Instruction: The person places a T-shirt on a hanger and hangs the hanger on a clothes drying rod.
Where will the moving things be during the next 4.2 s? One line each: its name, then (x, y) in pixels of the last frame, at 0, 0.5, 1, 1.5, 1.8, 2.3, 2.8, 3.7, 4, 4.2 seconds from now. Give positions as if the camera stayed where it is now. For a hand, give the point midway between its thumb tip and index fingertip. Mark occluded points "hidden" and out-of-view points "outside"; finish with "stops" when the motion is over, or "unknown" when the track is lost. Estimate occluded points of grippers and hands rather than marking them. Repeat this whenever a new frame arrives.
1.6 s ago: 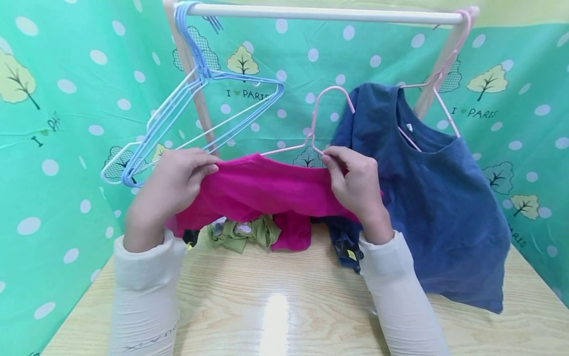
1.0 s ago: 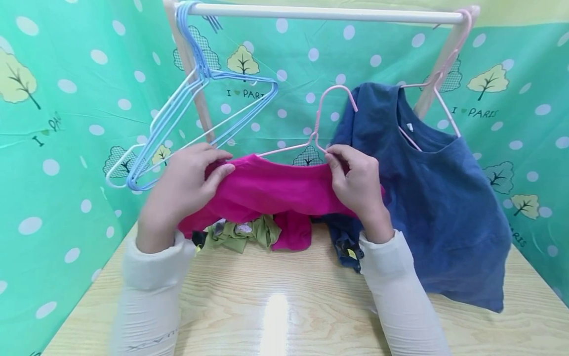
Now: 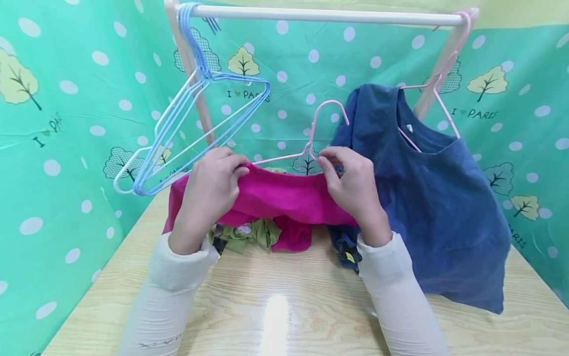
magenta T-shirt: (284, 200) (278, 200) (278, 200) (277, 202) (274, 206) (269, 207) (265, 205) (277, 177) (280, 172) (280, 170)
pink hanger: (309, 148) (313, 154) (313, 153) (315, 155) (317, 161) (318, 162) (308, 153) (314, 89) (326, 61) (333, 49)
left hand: (245, 168) (248, 168) (250, 166) (254, 172) (253, 174) (176, 129) (152, 125) stops
right hand: (316, 156) (301, 166) (290, 163) (294, 158) (296, 162) (294, 165) (282, 157) (288, 100) (299, 75) (306, 65)

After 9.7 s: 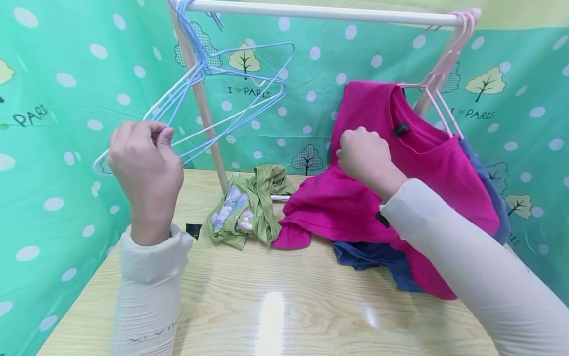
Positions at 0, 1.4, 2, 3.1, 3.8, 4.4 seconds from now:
light blue hanger: (203, 68) (233, 115) (225, 122) (232, 130) (234, 130) (240, 137)
left hand: (161, 125) (166, 157) (157, 163) (161, 168) (163, 168) (165, 170)
right hand: (341, 160) (275, 180) (257, 192) (300, 183) (292, 188) (302, 175)

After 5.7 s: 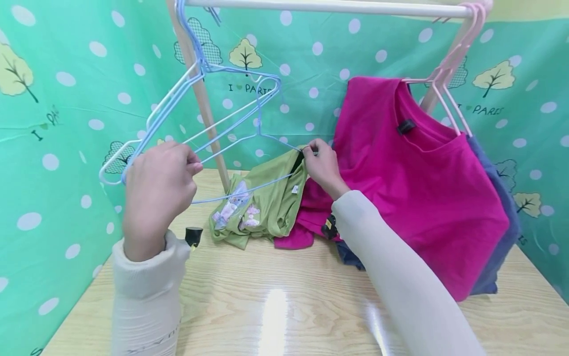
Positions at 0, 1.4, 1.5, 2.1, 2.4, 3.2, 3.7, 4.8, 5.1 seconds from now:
light blue hanger: (260, 133) (260, 132) (260, 132) (256, 133) (256, 131) (270, 133) (276, 136) (284, 138) (292, 144)
left hand: (190, 169) (183, 163) (182, 163) (177, 162) (173, 159) (188, 159) (197, 161) (204, 165) (212, 168)
right hand: (303, 150) (313, 157) (314, 157) (319, 162) (320, 160) (317, 158) (317, 155) (318, 152) (312, 151)

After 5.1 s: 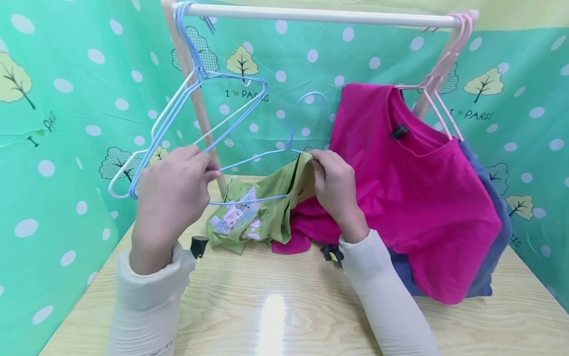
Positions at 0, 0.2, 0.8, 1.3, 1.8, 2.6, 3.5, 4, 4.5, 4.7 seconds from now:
light blue hanger: (288, 148) (290, 152) (294, 157) (296, 157) (303, 154) (310, 151) (315, 149) (319, 146) (324, 145) (326, 144)
olive green T-shirt: (266, 205) (265, 206) (262, 207) (262, 207) (271, 204) (290, 187) (272, 195) stops
left hand: (209, 173) (211, 173) (217, 176) (215, 168) (250, 171) (286, 200) (297, 226) (286, 225) (269, 225) (265, 225)
right hand: (308, 155) (304, 156) (297, 159) (297, 159) (303, 157) (312, 154) (315, 154) (320, 149) (324, 152) (326, 152)

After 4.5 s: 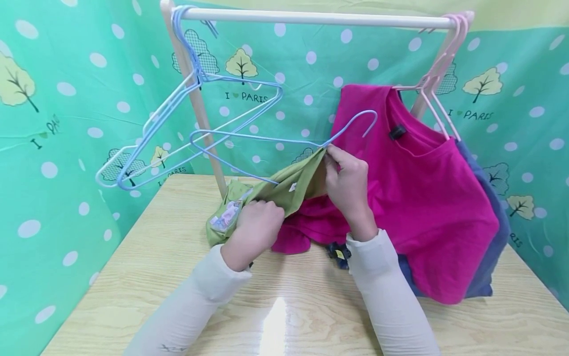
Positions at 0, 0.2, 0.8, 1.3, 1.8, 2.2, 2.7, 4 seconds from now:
light blue hanger: (322, 145) (324, 145) (325, 144) (329, 144) (329, 143) (328, 143) (327, 147) (316, 168)
olive green T-shirt: (271, 195) (273, 195) (287, 188) (282, 196) (265, 198) (255, 194) (241, 194) (243, 203)
left hand: (269, 226) (264, 226) (293, 222) (273, 220) (231, 187) (210, 165) (181, 147) (193, 159)
right hand: (322, 152) (324, 153) (326, 156) (330, 154) (327, 149) (327, 151) (328, 157) (315, 178)

